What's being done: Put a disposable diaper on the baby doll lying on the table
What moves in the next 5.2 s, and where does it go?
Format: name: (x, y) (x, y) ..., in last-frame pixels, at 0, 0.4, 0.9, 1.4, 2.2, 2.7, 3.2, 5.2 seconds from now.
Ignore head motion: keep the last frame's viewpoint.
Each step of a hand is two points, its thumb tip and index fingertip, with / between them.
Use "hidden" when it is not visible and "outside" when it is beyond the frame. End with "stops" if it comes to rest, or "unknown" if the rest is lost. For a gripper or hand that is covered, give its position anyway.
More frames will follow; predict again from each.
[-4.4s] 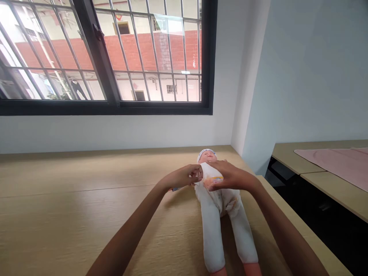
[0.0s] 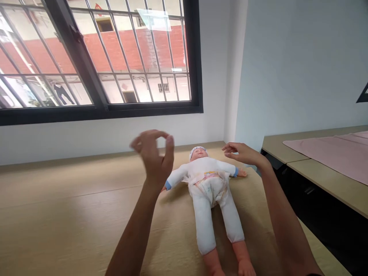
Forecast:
baby doll in white suit: (209, 189) (209, 188) (207, 187) (204, 183) (204, 177) (204, 177) (205, 177) (205, 180)
white disposable diaper: (209, 186) (208, 184) (207, 184) (204, 179) (204, 174) (204, 174) (205, 174) (205, 177)
right hand: (227, 156)/(224, 153) (238, 175)/(232, 169) (244, 173)/(239, 173) (237, 164)/(238, 165) (235, 160)/(234, 161) (232, 164)/(232, 165) (228, 170)/(230, 170) (237, 165)/(235, 164)

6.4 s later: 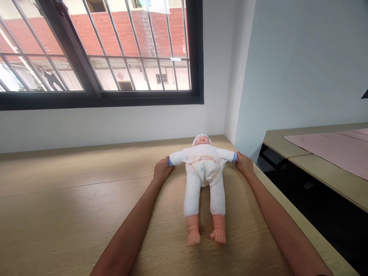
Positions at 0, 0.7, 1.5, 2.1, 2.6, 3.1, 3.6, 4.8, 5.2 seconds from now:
left hand: (173, 165)/(171, 162) (187, 165)/(187, 157) (170, 168)/(171, 165) (180, 164)/(179, 154) (176, 160)/(171, 157) (175, 160)/(175, 160) (175, 166)/(173, 161) (181, 162)/(181, 156) (179, 162)/(181, 157)
right hand: (238, 159)/(237, 157) (231, 159)/(229, 153) (235, 159)/(234, 157) (232, 161)/(230, 156) (232, 160)/(231, 156) (230, 162)/(229, 152) (229, 160)/(227, 151) (225, 162)/(227, 153) (225, 161)/(227, 152)

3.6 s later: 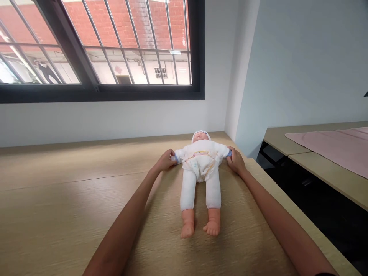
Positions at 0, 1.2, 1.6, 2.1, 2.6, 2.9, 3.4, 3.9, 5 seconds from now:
left hand: (175, 162)/(173, 157) (181, 158)/(181, 152) (180, 158)/(181, 152) (176, 156)/(177, 154) (178, 157)/(178, 151) (179, 157)/(178, 153) stops
right hand: (229, 157)/(227, 148) (225, 159)/(227, 149) (226, 158)/(228, 148) (230, 155)/(230, 149) (230, 154)/(228, 149) (229, 154)/(230, 149) (229, 153)/(232, 148) (231, 152)/(231, 149) (235, 151)/(233, 152)

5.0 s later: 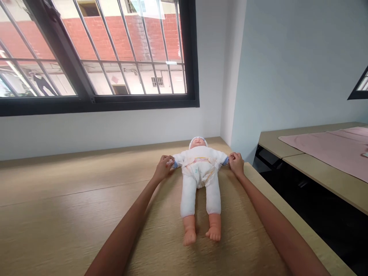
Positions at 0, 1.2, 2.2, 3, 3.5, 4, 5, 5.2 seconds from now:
right hand: (231, 157)/(229, 158) (233, 156)/(232, 156) (232, 156)/(232, 157) (231, 155)/(230, 157) (231, 151)/(231, 154) (218, 158)/(219, 161) (227, 151)/(224, 163) (228, 151)/(225, 162)

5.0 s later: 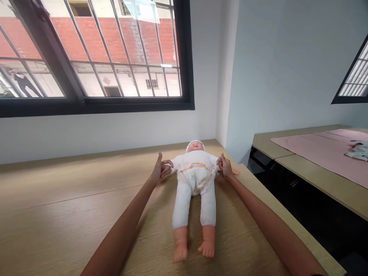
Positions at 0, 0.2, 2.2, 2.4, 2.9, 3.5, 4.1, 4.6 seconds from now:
right hand: (222, 153)/(219, 165) (222, 153)/(219, 164) (229, 162)/(225, 166) (232, 164)/(227, 168) (215, 177)/(214, 180) (217, 177)/(217, 180) (217, 179)/(217, 181) (214, 181)/(209, 183)

